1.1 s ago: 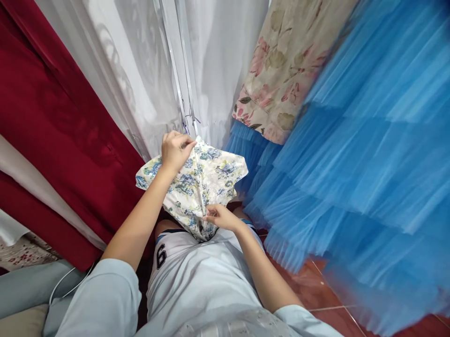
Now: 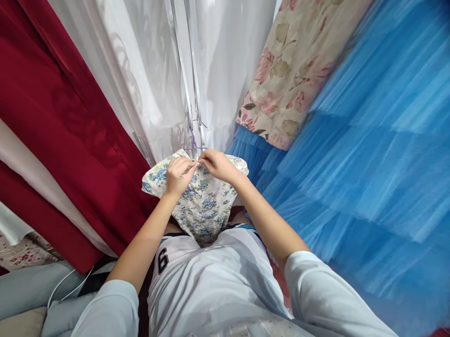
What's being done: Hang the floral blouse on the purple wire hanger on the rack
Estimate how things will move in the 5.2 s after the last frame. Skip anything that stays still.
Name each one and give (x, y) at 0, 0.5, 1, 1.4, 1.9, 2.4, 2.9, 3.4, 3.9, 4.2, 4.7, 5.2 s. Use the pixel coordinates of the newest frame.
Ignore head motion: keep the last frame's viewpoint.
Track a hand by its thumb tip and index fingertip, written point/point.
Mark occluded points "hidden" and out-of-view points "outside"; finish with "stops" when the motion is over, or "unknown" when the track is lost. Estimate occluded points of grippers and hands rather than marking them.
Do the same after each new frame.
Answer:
white blouse with blue flowers: (200, 197) (202, 190) (199, 191) (203, 195) (203, 195) (204, 198) (218, 211) (212, 219) (189, 235) (173, 234) (234, 216) (196, 208)
left hand: (198, 166)/(197, 167) (204, 200)/(203, 203) (201, 224)/(202, 224) (190, 181)/(174, 164) (159, 174)/(152, 165) (171, 185)/(172, 183) (207, 195)/(213, 191) (199, 204)/(201, 200) (183, 215)/(178, 219) (176, 202)/(176, 203) (179, 216)/(175, 214) (141, 200)/(143, 197)
right hand: (203, 161)/(201, 163) (210, 141)/(207, 145) (243, 159)/(240, 162) (254, 156)/(249, 159) (262, 157)/(258, 159) (256, 162)/(255, 163) (244, 186)/(246, 187) (213, 198)/(211, 198) (206, 210)/(194, 203) (185, 227)/(179, 214) (272, 164)/(269, 168) (244, 167)/(239, 169)

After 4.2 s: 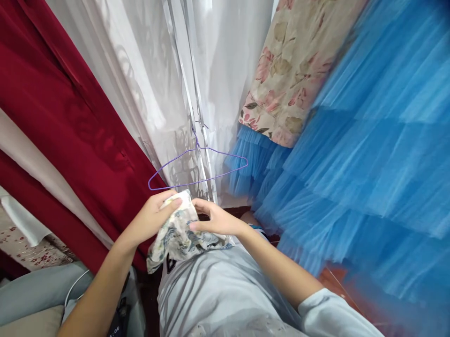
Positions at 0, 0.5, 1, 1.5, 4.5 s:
white blouse with blue flowers: (179, 236) (239, 217) (202, 211) (235, 222) (203, 196)
left hand: (182, 205)/(181, 206) (185, 219)/(181, 217) (148, 204)/(150, 201) (218, 259)/(215, 231) (141, 180)/(144, 169)
right hand: (191, 229)/(185, 217) (274, 164)/(272, 169) (247, 168)/(243, 171) (227, 186)/(226, 192) (247, 171)/(235, 170)

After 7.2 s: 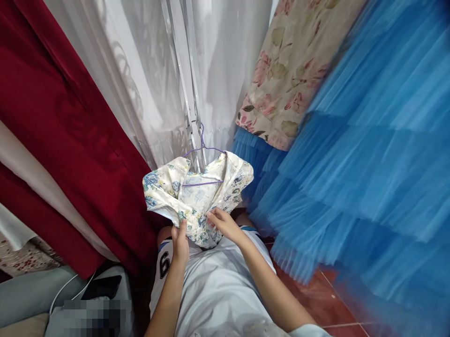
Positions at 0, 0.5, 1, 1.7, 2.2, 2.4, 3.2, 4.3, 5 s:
white blouse with blue flowers: (198, 200) (199, 201) (198, 202) (209, 194) (207, 192) (207, 194) (211, 195) (208, 195) (215, 197)
right hand: (208, 215)/(210, 219) (203, 227)/(202, 225) (211, 220)/(214, 224) (214, 228)/(216, 223) (213, 227)/(219, 231) (214, 227)/(219, 232) (212, 231)/(218, 231) (203, 161)/(202, 166) (216, 156)/(216, 158)

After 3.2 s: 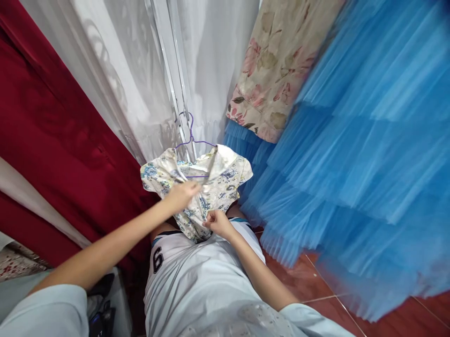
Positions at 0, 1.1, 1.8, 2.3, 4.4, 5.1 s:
white blouse with blue flowers: (202, 190) (198, 190) (206, 191) (204, 190) (187, 201) (188, 218)
left hand: (190, 192)/(197, 192) (186, 162)/(188, 163) (197, 208)/(199, 208) (202, 219)/(204, 219) unknown
right hand: (204, 225)/(210, 225) (192, 155)/(191, 160) (205, 149)/(205, 151) (202, 177)/(208, 178) (206, 208)/(197, 203) (192, 204)/(192, 220)

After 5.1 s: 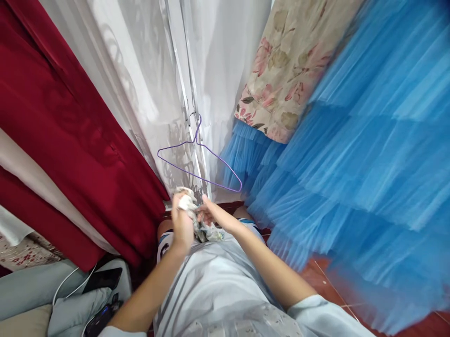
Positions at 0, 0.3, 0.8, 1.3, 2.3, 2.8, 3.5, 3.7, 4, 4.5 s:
white blouse with blue flowers: (197, 217) (200, 220) (202, 258) (215, 204) (211, 192) (208, 185) (212, 187) (209, 187) (205, 186) (210, 185)
purple wire hanger: (197, 160) (197, 160) (197, 160) (197, 160) (197, 160) (197, 160) (202, 146) stops
left hand: (187, 203)/(189, 198) (201, 234)/(201, 232) (199, 223)/(202, 232) (193, 206)/(184, 211) (163, 197)/(164, 196) (166, 163)/(168, 163) (162, 170)/(165, 161) (157, 163)/(162, 160) (166, 153)/(168, 152) (179, 144)/(180, 145)
right hand: (201, 203)/(200, 219) (200, 199)/(200, 206) (208, 254)/(194, 248) (246, 177)/(236, 166) (226, 155)/(224, 158) (222, 154)/(216, 156) (224, 156)/(220, 160) (224, 158)/(219, 159) unknown

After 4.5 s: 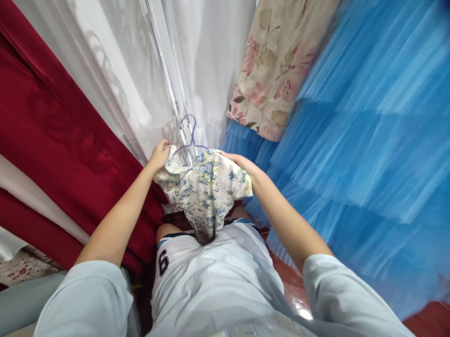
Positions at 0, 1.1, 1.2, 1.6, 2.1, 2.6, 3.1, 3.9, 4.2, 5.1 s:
white blouse with blue flowers: (204, 187) hidden hidden hidden (188, 198) (193, 191) (191, 187) (188, 194) (187, 194) (194, 203)
purple wire hanger: (193, 150) hidden hidden hidden (176, 160) stops
right hand: (225, 155)/(218, 154) (203, 246)/(194, 246) (203, 246)/(195, 246) (209, 240)/(203, 244) (206, 207)/(209, 209) (207, 212)/(212, 218) (196, 198)/(197, 201) (190, 164)/(191, 169) (187, 169)/(192, 174) (190, 209)/(191, 209)

